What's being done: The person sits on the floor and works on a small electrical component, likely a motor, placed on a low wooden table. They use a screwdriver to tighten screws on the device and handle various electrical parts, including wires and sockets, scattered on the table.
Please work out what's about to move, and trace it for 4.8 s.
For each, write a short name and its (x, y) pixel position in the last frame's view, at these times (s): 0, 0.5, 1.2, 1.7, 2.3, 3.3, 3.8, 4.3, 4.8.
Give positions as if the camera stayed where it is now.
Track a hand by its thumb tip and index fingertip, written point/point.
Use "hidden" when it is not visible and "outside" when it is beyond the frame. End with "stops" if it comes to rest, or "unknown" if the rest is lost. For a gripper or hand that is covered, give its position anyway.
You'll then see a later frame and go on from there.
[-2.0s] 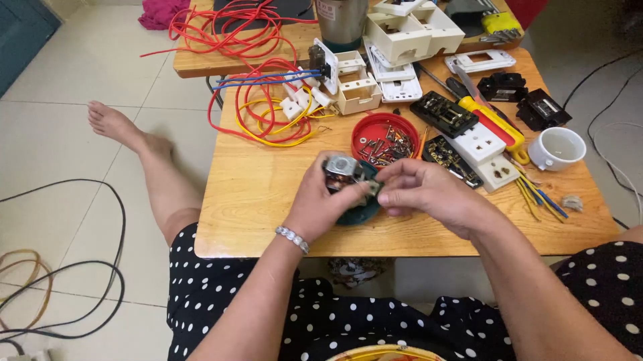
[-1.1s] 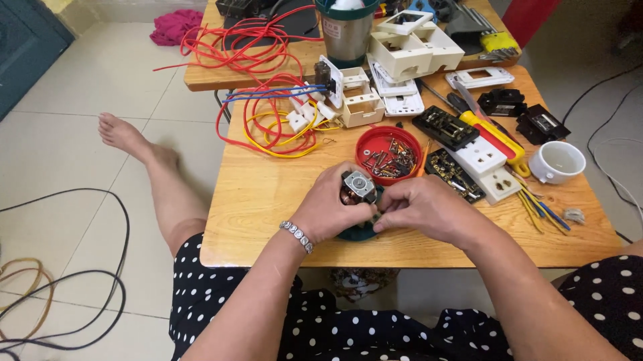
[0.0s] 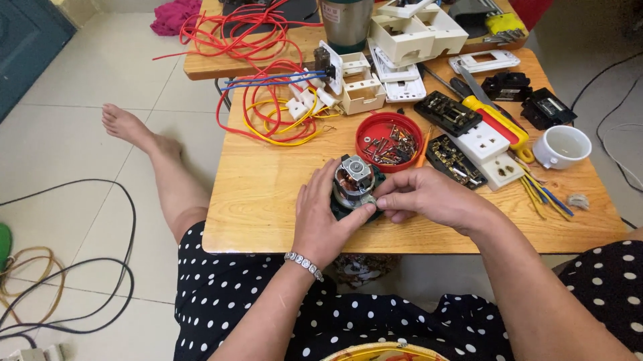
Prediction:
small electric motor on dark green base: (356, 187) (356, 186) (358, 185) (355, 186) (352, 192) (352, 189) (341, 184) stops
left hand: (378, 207)/(340, 156) (376, 207)/(341, 156) (364, 203)/(342, 155) (367, 203)/(336, 153) (364, 204)/(336, 165) (366, 203)/(338, 165) (360, 193)/(319, 166) (359, 192)/(324, 170) (356, 190)/(324, 168)
right hand: (379, 207)/(376, 204) (374, 201)/(377, 205) (375, 203)/(378, 205) (376, 207)/(377, 196) (374, 204)/(376, 187) (377, 198)/(377, 178) (396, 194)/(396, 177) (400, 175)/(398, 167) (417, 158)/(419, 155)

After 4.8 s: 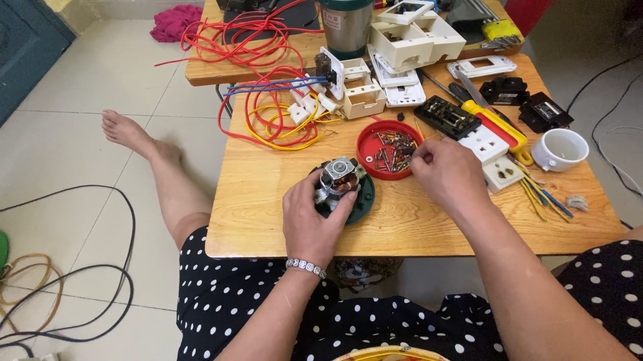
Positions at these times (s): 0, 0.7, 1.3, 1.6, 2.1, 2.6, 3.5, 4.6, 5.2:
right hand: (416, 163)/(419, 160) (401, 159)/(412, 171) (382, 171)/(374, 172) (382, 174)/(376, 174) (388, 175)/(386, 172) (390, 171)/(388, 168) (389, 177)/(388, 173) (390, 172)/(385, 167) (368, 171)/(369, 164)

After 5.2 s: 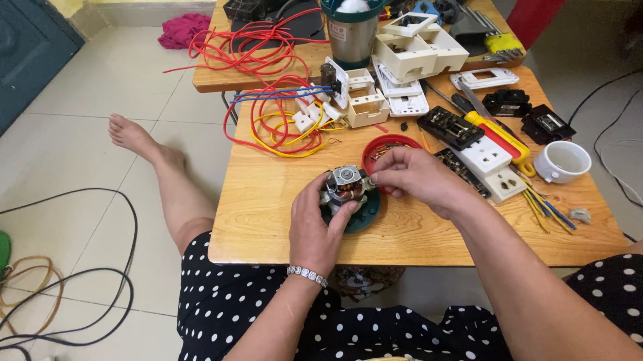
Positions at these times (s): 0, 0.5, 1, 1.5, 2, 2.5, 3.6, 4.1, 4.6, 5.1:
small metal screw: hidden hidden hidden hidden hidden hidden hidden hidden (398, 168) (380, 169)
right hand: (373, 180)/(374, 173) (369, 179)/(370, 175) (370, 185)/(372, 178) (371, 174)/(373, 176) (369, 179)/(372, 177) (411, 169)/(415, 169) (412, 177)/(411, 182) (404, 178)/(409, 180) (406, 166)/(405, 158) (389, 176)/(382, 165)

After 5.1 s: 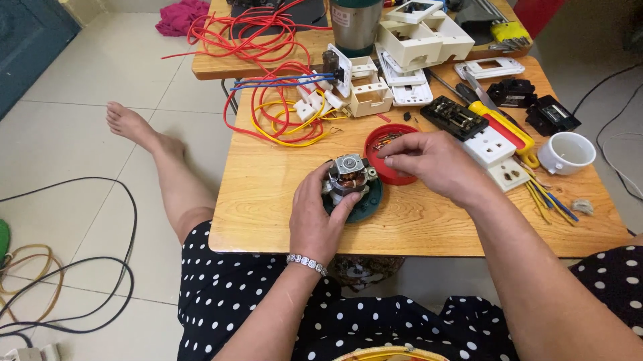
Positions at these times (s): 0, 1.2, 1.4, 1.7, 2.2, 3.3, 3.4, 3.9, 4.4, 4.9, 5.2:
small metal screw: (383, 158) (372, 169) stops
right hand: (391, 165)/(385, 154) (380, 174)/(377, 172) (375, 176)/(371, 171) (379, 175)/(374, 172) (380, 175)/(375, 172) (377, 178)/(374, 171) stops

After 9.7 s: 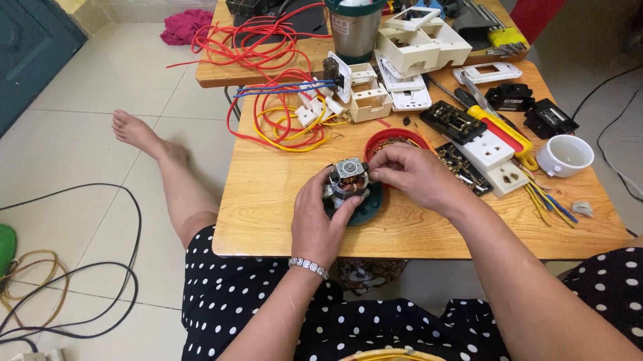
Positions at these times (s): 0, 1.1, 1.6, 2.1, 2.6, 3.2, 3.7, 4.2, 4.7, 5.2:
small electric motor on dark green base: (352, 188) (356, 200) (358, 201) (348, 176) (352, 178) stops
small metal screw: hidden hidden (392, 152) (388, 151) (383, 171) (380, 170) stops
left hand: (361, 198)/(331, 169) (346, 201)/(338, 174) (375, 212)/(335, 163) (373, 190)/(323, 143) (370, 196)/(334, 160) (371, 194)/(339, 160) stops
right hand: (374, 180)/(371, 173) (396, 173)/(398, 170) (403, 155)/(403, 151) (394, 150)/(391, 147) (391, 169)/(386, 162) (386, 171)/(384, 166) (384, 172)/(382, 167) stops

